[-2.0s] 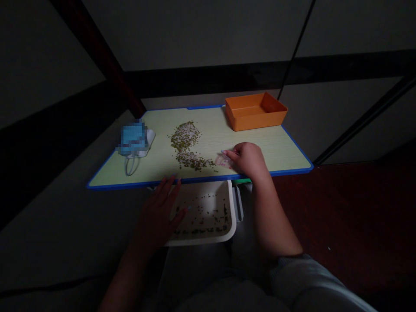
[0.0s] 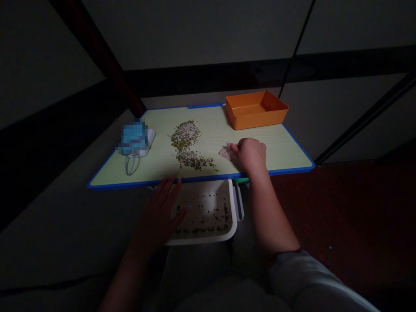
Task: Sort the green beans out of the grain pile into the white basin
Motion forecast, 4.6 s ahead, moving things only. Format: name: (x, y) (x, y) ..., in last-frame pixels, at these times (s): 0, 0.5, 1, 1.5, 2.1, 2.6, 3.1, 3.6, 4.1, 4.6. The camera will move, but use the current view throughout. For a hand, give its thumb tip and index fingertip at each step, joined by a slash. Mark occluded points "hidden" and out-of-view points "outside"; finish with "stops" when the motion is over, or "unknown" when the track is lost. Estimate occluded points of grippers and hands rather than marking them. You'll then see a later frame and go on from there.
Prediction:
small clear pinkish plastic scraper: (227, 153) (230, 152) (221, 156) (226, 161) (224, 162) (222, 162) (220, 161) (217, 161) stops
right hand: (229, 144)/(238, 151) (234, 143)/(242, 150) (223, 146)/(231, 153) (227, 152)/(237, 162) (225, 153)/(234, 162) (223, 152)/(232, 163) (222, 152)/(230, 161) (218, 152)/(227, 160) (219, 155)/(229, 164) (220, 154)/(230, 164)

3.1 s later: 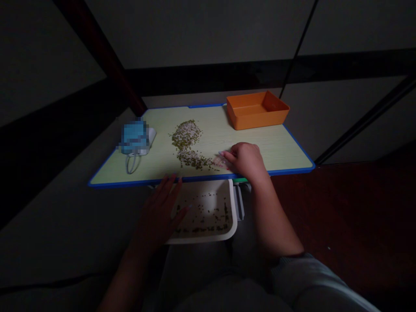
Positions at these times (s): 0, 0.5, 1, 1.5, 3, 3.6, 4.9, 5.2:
small clear pinkish plastic scraper: (221, 160) (218, 161) (218, 163) (219, 163) (216, 162) (215, 163) (207, 168) (208, 168)
right hand: (222, 152)/(231, 161) (219, 152)/(228, 160) (220, 154)/(230, 164) (220, 154)/(230, 164) (216, 153)/(225, 162) (214, 154)/(224, 162) (204, 159)/(215, 162) (207, 160)/(218, 162)

